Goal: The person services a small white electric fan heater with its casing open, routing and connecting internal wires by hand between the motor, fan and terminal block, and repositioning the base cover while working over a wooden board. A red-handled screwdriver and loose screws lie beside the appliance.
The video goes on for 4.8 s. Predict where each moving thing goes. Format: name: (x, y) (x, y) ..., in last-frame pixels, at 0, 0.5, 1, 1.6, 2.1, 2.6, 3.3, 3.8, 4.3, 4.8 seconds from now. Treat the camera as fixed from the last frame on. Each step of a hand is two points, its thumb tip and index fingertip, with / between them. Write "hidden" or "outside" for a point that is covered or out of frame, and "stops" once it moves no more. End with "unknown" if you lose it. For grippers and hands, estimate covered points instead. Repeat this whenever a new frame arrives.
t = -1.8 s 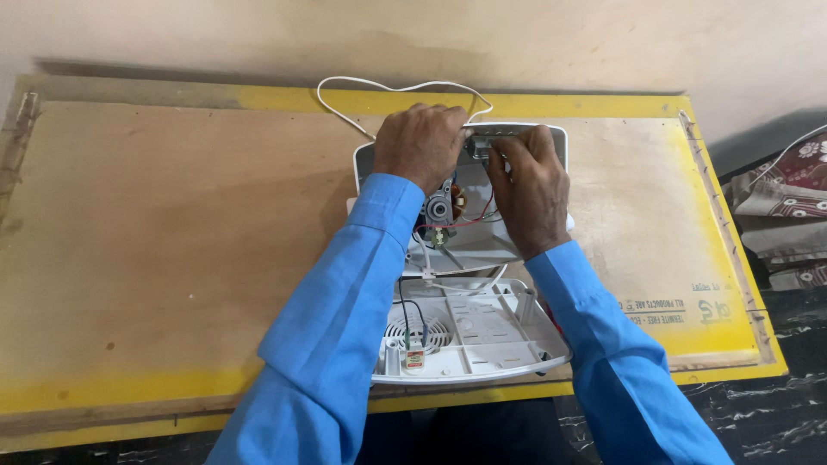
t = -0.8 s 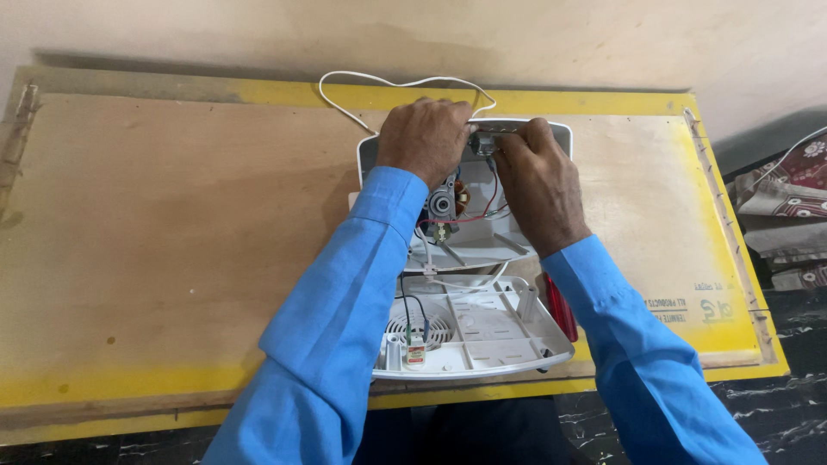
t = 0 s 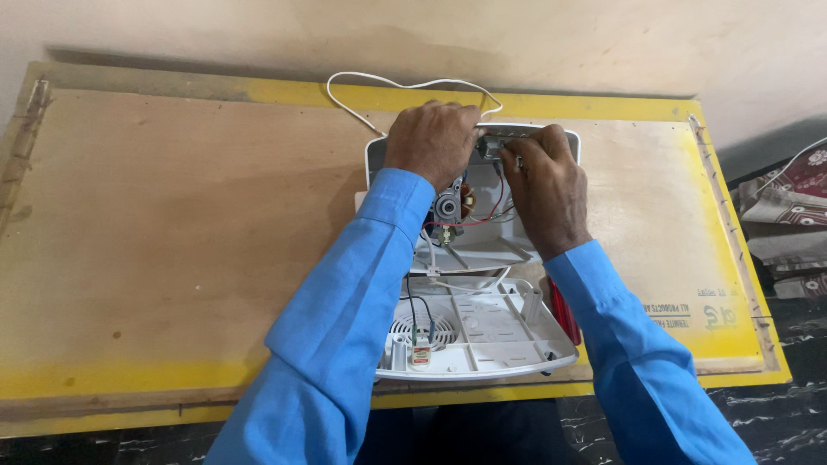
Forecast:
right hand: (503, 154)/(509, 147) (506, 154)/(511, 149) (507, 151)/(512, 146) (505, 159)/(511, 149) (510, 157)/(510, 147) (510, 152)/(512, 154) (503, 158)/(510, 153) (504, 154)/(514, 158) (508, 172)/(523, 156) (516, 165)/(526, 152)

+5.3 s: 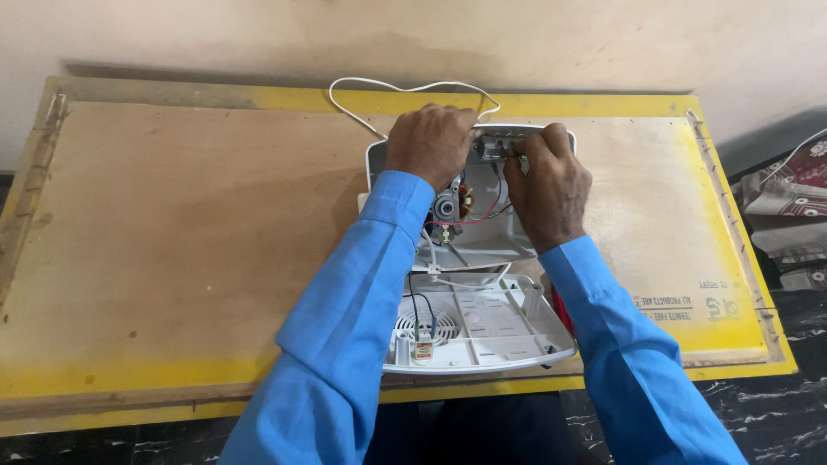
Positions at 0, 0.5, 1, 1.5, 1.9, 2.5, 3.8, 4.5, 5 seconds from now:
right hand: (509, 160)/(516, 153) (510, 165)/(518, 165) (515, 169)/(523, 165) (525, 170)/(522, 163) (524, 174)/(510, 161) (543, 169)/(532, 155) (529, 176)/(525, 163) (549, 173)/(550, 166) (486, 247)/(492, 240)

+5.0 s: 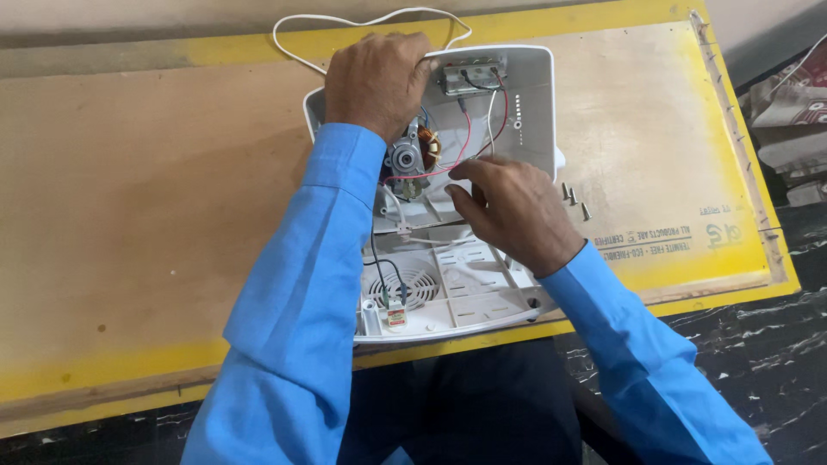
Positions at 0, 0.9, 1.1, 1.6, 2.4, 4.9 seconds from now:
right hand: (453, 191)/(459, 182) (465, 188)/(468, 184) (468, 182)/(467, 176) (459, 182)/(457, 174) (470, 166)/(462, 151) outside

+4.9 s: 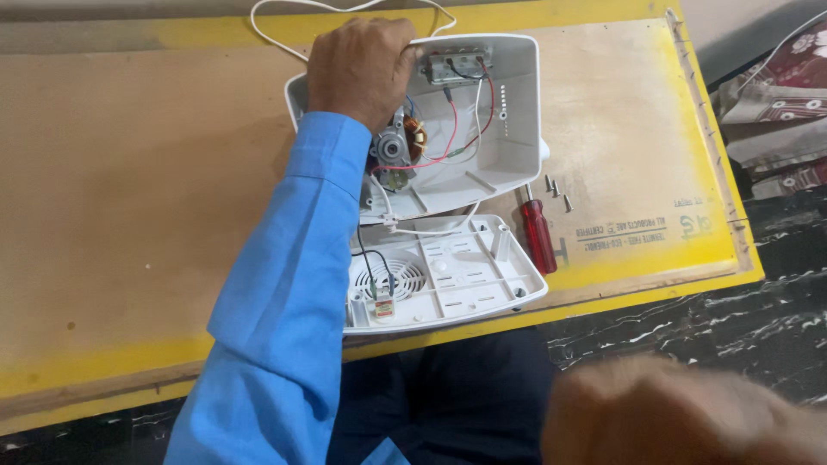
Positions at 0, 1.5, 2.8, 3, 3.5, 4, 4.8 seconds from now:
thin white internal wire: (478, 127) (464, 124) (469, 120) (470, 123) (482, 114) (478, 119) (461, 125)
right hand: outside (486, 93)/(492, 88) (484, 107)/(488, 88) (490, 107)/(489, 104) (485, 113)/(489, 123) (470, 127)/(486, 141) (459, 142)/(468, 151)

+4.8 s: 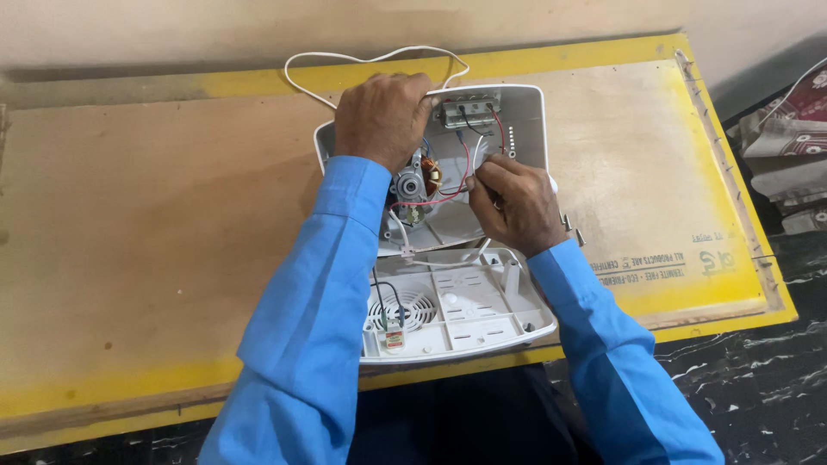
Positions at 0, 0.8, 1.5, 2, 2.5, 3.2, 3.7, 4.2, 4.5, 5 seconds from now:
thin white internal wire: (474, 165) (487, 168) (488, 158) (489, 157) (489, 156) (492, 160) stops
right hand: (471, 182)/(480, 190) (494, 133)/(486, 111) (492, 121)/(489, 110) (491, 117)/(487, 111) (488, 113)/(484, 107) stops

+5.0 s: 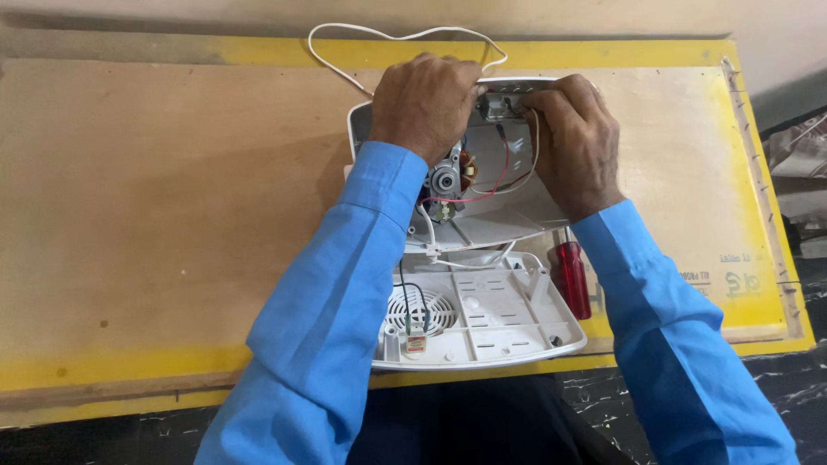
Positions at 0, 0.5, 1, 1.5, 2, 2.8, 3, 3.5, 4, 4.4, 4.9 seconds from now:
right hand: (529, 109)/(530, 106) (528, 112)/(526, 105) (532, 114)/(533, 107) (532, 110)/(530, 102) (530, 112)/(530, 107) (533, 117)/(536, 109) (531, 119)/(533, 113) (534, 125)/(538, 110) (547, 152)/(548, 133) (501, 162)/(515, 146) (501, 151)/(511, 145)

